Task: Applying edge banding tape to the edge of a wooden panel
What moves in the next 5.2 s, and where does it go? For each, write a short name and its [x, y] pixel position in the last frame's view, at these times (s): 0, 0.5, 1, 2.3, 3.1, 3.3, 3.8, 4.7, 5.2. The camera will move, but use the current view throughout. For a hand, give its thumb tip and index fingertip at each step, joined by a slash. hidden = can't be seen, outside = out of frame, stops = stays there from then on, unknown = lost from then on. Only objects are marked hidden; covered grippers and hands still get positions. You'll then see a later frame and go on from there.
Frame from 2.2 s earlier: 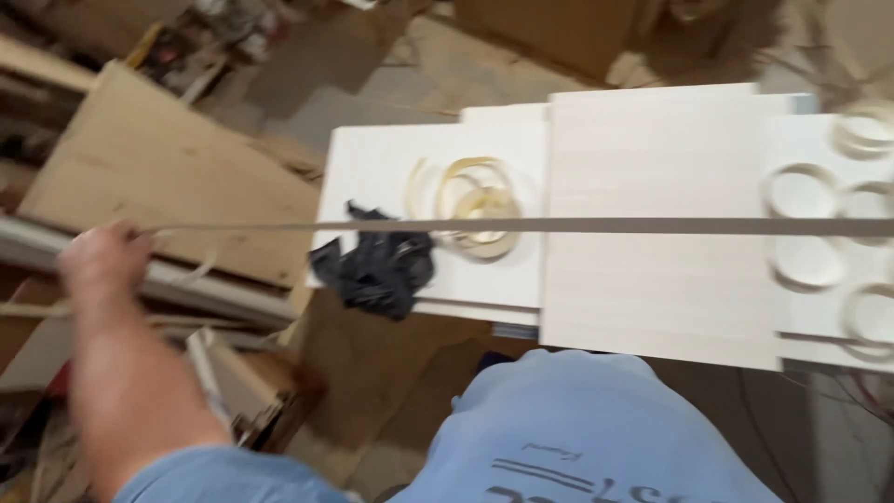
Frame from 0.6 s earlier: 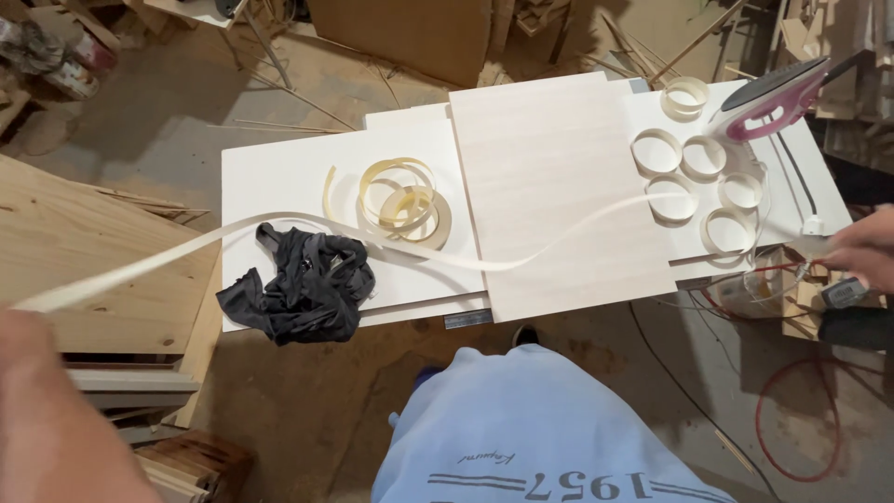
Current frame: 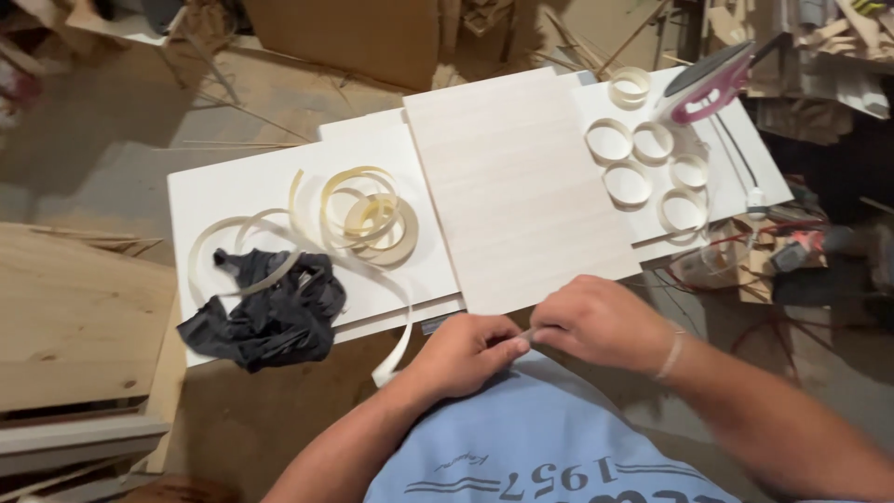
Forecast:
long cream edge banding strip: [335, 261] [318, 228] [321, 238] [324, 220] [302, 238] [296, 242] [294, 241] [319, 228] [336, 213]
left hand: [523, 347]/[524, 342] [499, 329]/[491, 339] [482, 305]/[473, 315] [487, 304]/[477, 314] [479, 310]/[472, 315] [479, 311]/[469, 312] [474, 313]/[454, 326] [474, 308]/[471, 320] [505, 301]/[505, 307]
right hand: [536, 338]/[545, 330] [572, 307]/[570, 308] [624, 274]/[627, 277] [638, 274]/[641, 275] [641, 272]/[643, 275] [640, 272]/[642, 274] [641, 267]/[646, 270] [635, 257]/[646, 245] [523, 301]/[525, 312]

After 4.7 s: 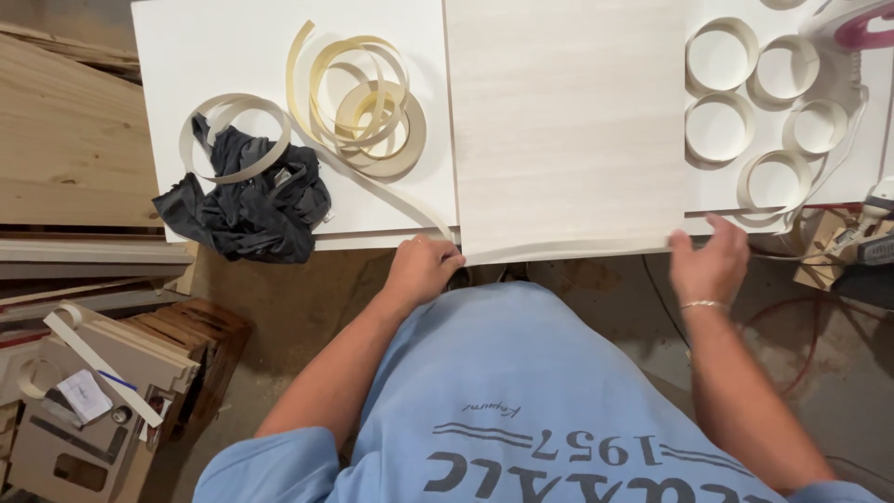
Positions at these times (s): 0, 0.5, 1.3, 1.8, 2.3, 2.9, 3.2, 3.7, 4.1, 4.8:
long cream edge banding strip: [284, 129] [275, 136] [243, 150] [231, 155] [235, 137] [279, 130] [296, 136] [317, 122] [322, 128] [318, 135]
short curled edge banding piece: hidden hidden hidden [476, 289] [546, 88] [557, 114] stops
left hand: [458, 258]/[451, 270] [475, 286]/[475, 291] [460, 295]/[460, 293] [426, 307]/[434, 313] [421, 305]/[436, 285] [469, 282]/[471, 273] [457, 269]/[453, 271] [460, 255]/[454, 260] stops
right hand: [674, 235]/[695, 223] [497, 292]/[497, 302] [476, 290]/[492, 303] [518, 269]/[517, 270] [556, 145]/[555, 127] [559, 247]/[556, 251] [653, 246]/[649, 250] [681, 238]/[682, 241] stops

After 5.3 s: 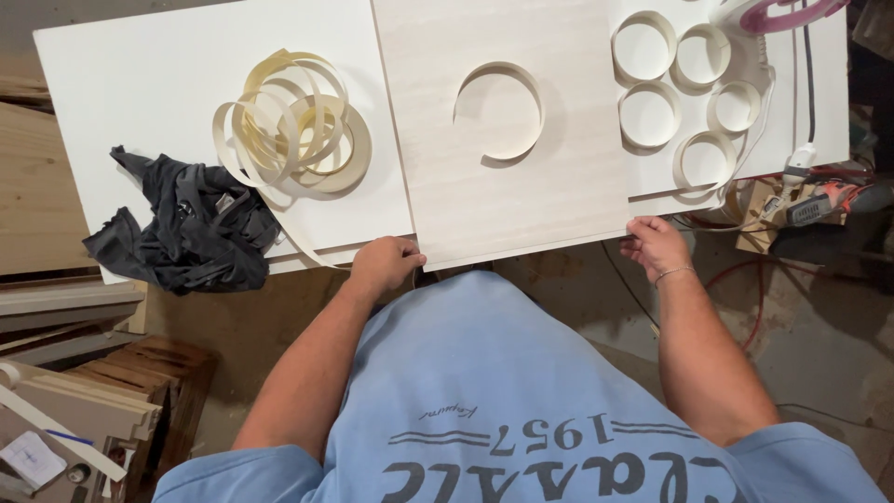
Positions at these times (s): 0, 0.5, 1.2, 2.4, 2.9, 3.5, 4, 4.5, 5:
long cream edge banding strip: [258, 151] [259, 152] [264, 161] [240, 171] [241, 167] [247, 167] [245, 166] [245, 167] [310, 197]
short curled edge banding piece: hidden hidden hidden [487, 214] [538, 139] [516, 134] [521, 90] [515, 108] [515, 108]
left hand: [422, 260]/[419, 263] [424, 259]/[407, 266] [434, 290]/[442, 293] [383, 277]/[383, 276] [401, 287]/[399, 282] [405, 297]/[404, 290] [403, 299]/[401, 296] [410, 282]/[414, 267] [297, 198]/[299, 189]
right hand: [629, 222]/[633, 223] [627, 222]/[632, 221] [457, 284]/[457, 288] [522, 244]/[518, 236] [529, 190]/[526, 188] [537, 133]/[541, 119] [551, 123]/[549, 112] [500, 190]/[491, 178] [527, 196]/[523, 198]

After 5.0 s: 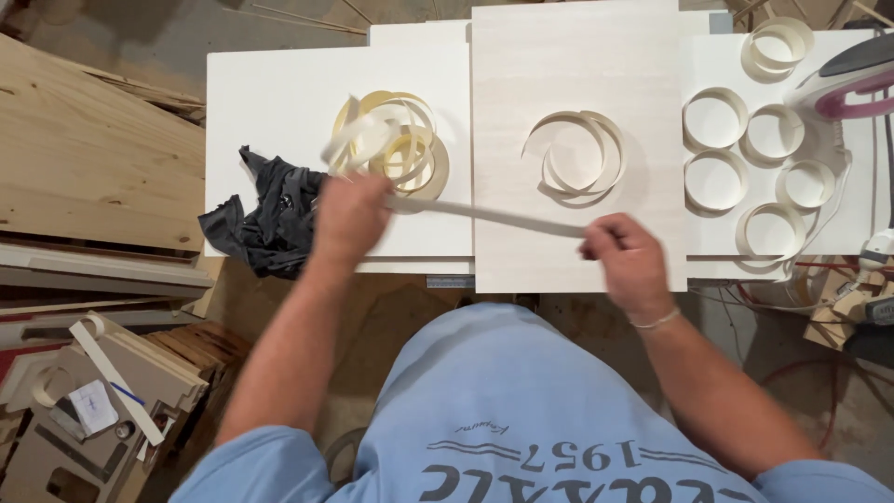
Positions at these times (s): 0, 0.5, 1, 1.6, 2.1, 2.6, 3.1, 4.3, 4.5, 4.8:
long cream edge banding strip: [398, 203] [370, 194] [391, 257] [375, 259] [400, 265] [470, 287] stops
left hand: [385, 204]/[388, 196] [187, 129]/[187, 132] [248, 259]/[254, 252] [140, 301]/[121, 287] [476, 275]/[467, 260] [483, 286]/[471, 284] stops
right hand: [590, 229]/[586, 231] [753, 227]/[751, 234] [693, 271]/[693, 280] [684, 275]/[691, 279] [682, 276]/[694, 277] [686, 279]/[687, 280] stops

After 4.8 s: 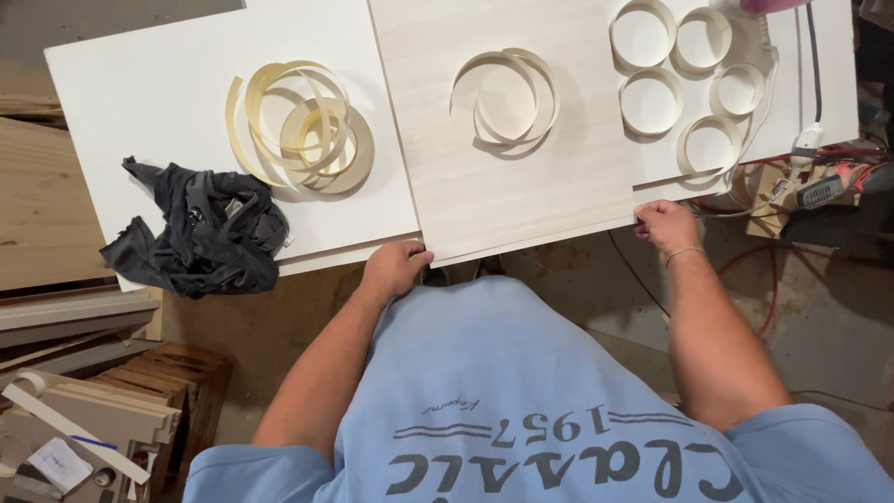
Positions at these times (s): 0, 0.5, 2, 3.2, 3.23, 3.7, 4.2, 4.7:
long cream edge banding strip: [427, 260] [426, 261] [423, 351] [416, 345] [417, 346] [427, 344] [426, 331] [412, 252]
short curled edge banding piece: hidden hidden hidden [839, 114] [834, 134] [528, 173] stops
left hand: [432, 254]/[427, 257] [430, 257]/[423, 267] [438, 319]/[437, 320] [412, 322]/[413, 326] [413, 322]/[414, 327] [420, 322]/[423, 317] [430, 316]/[431, 299] [266, 325]/[262, 315]
right hand: [637, 208]/[638, 211] [637, 208]/[640, 210] [444, 329]/[452, 328] [707, 212]/[707, 212] [686, 205]/[684, 205] [500, 204]/[506, 208] [434, 293]/[432, 289] [583, 145]/[586, 148]

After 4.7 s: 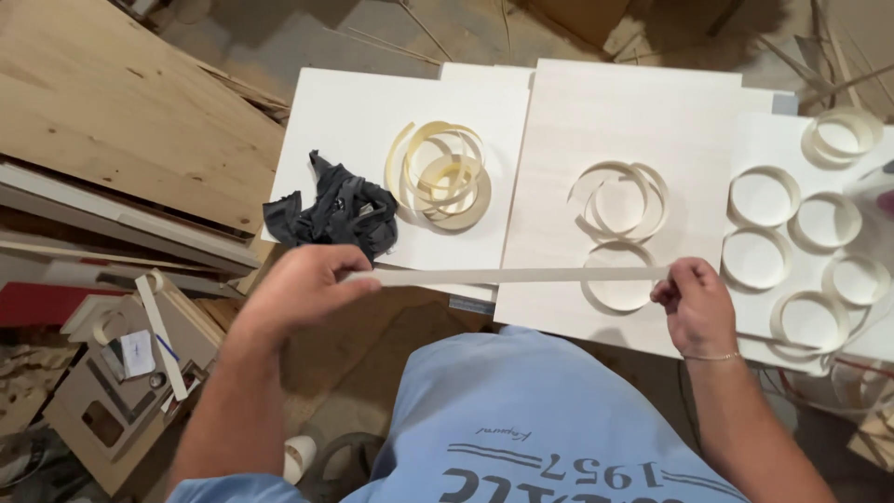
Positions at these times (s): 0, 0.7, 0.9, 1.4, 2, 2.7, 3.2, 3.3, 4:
long cream edge banding strip: [503, 277] [677, 271] [651, 256] [455, 149] [427, 227] [333, 118] stops
yellowish loose edge banding coil: [439, 166] [439, 166] [439, 166] [439, 166] [439, 166] [439, 166] [437, 169] [433, 178] [427, 186]
left hand: [375, 289]/[373, 284] [607, 307]/[608, 299] [553, 316]/[546, 329] [483, 205]/[486, 206] [462, 255]/[462, 270] [376, 166]/[370, 152] [435, 222]/[431, 220] [448, 220]/[446, 223] [436, 207]/[431, 219]
right hand: [671, 269]/[673, 272] [611, 260]/[606, 228] [659, 218]/[652, 193] [474, 255]/[469, 273] [467, 256]/[466, 228] [518, 297]/[526, 288] [509, 287]/[517, 279] [502, 278]/[506, 267] [520, 285]/[515, 293]

